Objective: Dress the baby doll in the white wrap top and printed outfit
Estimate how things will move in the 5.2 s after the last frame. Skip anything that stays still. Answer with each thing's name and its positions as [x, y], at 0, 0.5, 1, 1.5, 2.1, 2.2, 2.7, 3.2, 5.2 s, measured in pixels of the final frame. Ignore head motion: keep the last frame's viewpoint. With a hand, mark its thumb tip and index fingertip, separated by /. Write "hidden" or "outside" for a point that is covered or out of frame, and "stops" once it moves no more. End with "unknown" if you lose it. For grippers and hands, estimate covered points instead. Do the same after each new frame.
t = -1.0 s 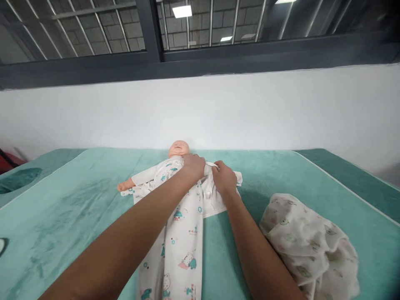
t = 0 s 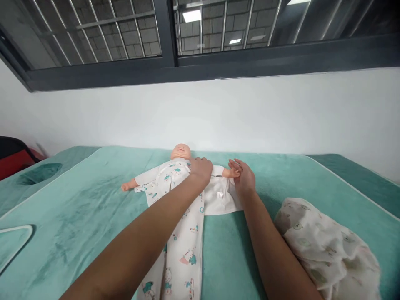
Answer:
teal-print baby pants: [181, 242] [169, 230] [165, 240] [164, 257] [166, 263] [164, 273] [161, 284] outside hidden
left hand: [206, 174]/[207, 166] [169, 173]/[166, 167] [171, 178]/[164, 182] [154, 208]/[157, 199] [153, 211]/[154, 205] [153, 238]/[153, 223] [145, 250]/[146, 240] outside/[160, 265] [43, 267]/[104, 217]
right hand: [238, 164]/[233, 160] [198, 174]/[198, 167] [186, 178]/[194, 180] [192, 198]/[197, 196] [194, 207]/[198, 208] [188, 232]/[195, 226] [184, 254]/[192, 238] outside/[186, 276] [47, 210]/[100, 198]

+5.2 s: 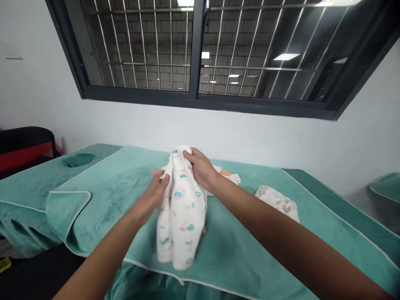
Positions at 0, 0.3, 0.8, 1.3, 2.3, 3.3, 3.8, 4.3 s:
baby doll: [192, 174] [192, 174] [192, 174] [193, 174] [158, 157] [148, 162] stops
teal-print baby pants: [181, 207] [162, 207] [162, 196] [154, 202] [154, 202] [164, 200] [189, 191] [206, 183]
white baby top with teal print: [230, 178] [230, 178] [230, 178] [230, 178] [230, 178] [194, 178] [213, 171] [220, 149]
left hand: [173, 173]/[175, 171] [165, 185]/[164, 189] [162, 181]/[164, 180] [185, 193]/[190, 181] [146, 163]/[154, 169] [168, 203]/[171, 197] [190, 174]/[195, 172] [201, 160]/[204, 156]
right hand: [182, 153]/[186, 157] [182, 169]/[183, 169] [193, 182]/[196, 185] [198, 163]/[204, 158] unknown

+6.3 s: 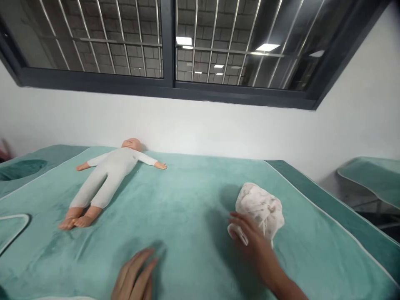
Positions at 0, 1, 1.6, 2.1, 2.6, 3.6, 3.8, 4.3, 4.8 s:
white wrap top: [258, 210] [257, 201] [202, 209] [197, 200] [197, 211] [203, 237] [202, 236] [194, 185] [183, 204]
pale printed baby outfit: hidden hidden hidden hidden [230, 225] [286, 216] [294, 216] stops
right hand: [234, 230]/[229, 222] [274, 162]/[271, 162] [224, 206]/[225, 192] [197, 192]/[193, 179] [208, 193]/[206, 183] [294, 208]/[287, 196] [243, 206]/[241, 190] [242, 165]/[228, 158] [227, 172]/[221, 173]

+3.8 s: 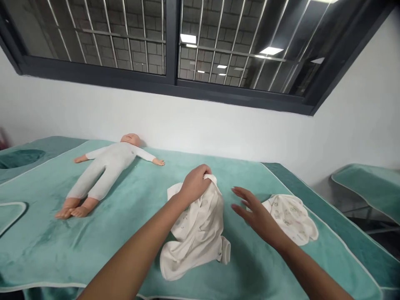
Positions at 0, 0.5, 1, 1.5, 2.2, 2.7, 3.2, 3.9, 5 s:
white wrap top: [195, 229] [190, 177] [179, 198] [176, 193] [175, 188] [175, 188] [172, 187] [175, 188] [179, 189]
left hand: [206, 179]/[210, 177] [136, 143]/[151, 133] [134, 162]/[143, 159] [170, 178]/[172, 175] [171, 175]/[169, 171] [141, 173]/[144, 170] [132, 173]/[130, 177] [136, 177]/[132, 174] [150, 207]/[159, 202]
right hand: [236, 203]/[235, 188] [237, 163]/[224, 156] [223, 171]/[218, 172] [181, 182]/[184, 175] [184, 175]/[185, 168] [185, 177]/[186, 171] [164, 182]/[170, 173] [161, 182]/[164, 175] [187, 214]/[185, 203]

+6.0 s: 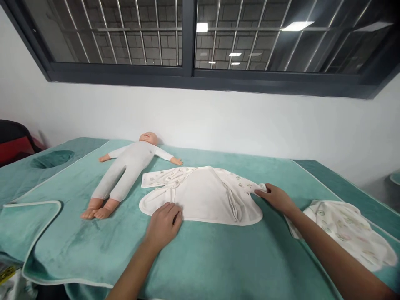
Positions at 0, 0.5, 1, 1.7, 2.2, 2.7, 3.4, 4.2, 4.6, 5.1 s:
baby doll: [132, 157] [132, 157] [132, 157] [132, 157] [131, 154] [145, 150] [201, 185] [198, 186] stops
white wrap top: [203, 194] [204, 194] [204, 194] [204, 194] [204, 194] [204, 194] [204, 194] [204, 194] [176, 198] [175, 197]
left hand: [179, 212]/[180, 216] [179, 211]/[181, 213] [178, 210]/[180, 211] [114, 178]/[113, 171] [121, 160]/[128, 167] [129, 159]/[138, 161] [188, 196]/[193, 198] [174, 179]/[174, 174] [165, 176]/[166, 172] [176, 172]/[176, 170]
right hand: [255, 187]/[263, 192] [244, 184]/[244, 176] [244, 185]/[246, 179] [157, 157]/[162, 153] unknown

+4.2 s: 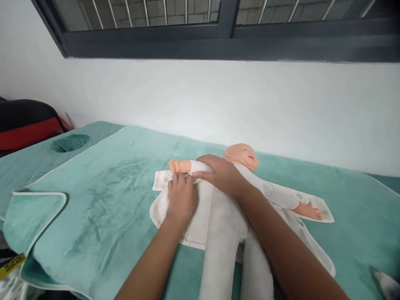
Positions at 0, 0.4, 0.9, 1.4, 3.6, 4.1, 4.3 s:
baby doll: [230, 208] [230, 207] [228, 209] [235, 197] [220, 193] [214, 189] [218, 190]
white wrap top: [200, 217] [195, 212] [195, 213] [198, 209] hidden [278, 237] [286, 243]
left hand: [193, 186]/[194, 179] [183, 182]/[183, 176] [197, 179]/[197, 176] [194, 174]/[195, 177] [270, 190]/[276, 189] [262, 188]/[262, 184] [269, 189]/[266, 182]
right hand: [195, 171]/[196, 169] [199, 176]/[202, 177] [207, 170]/[208, 172] [252, 164]/[254, 179] unknown

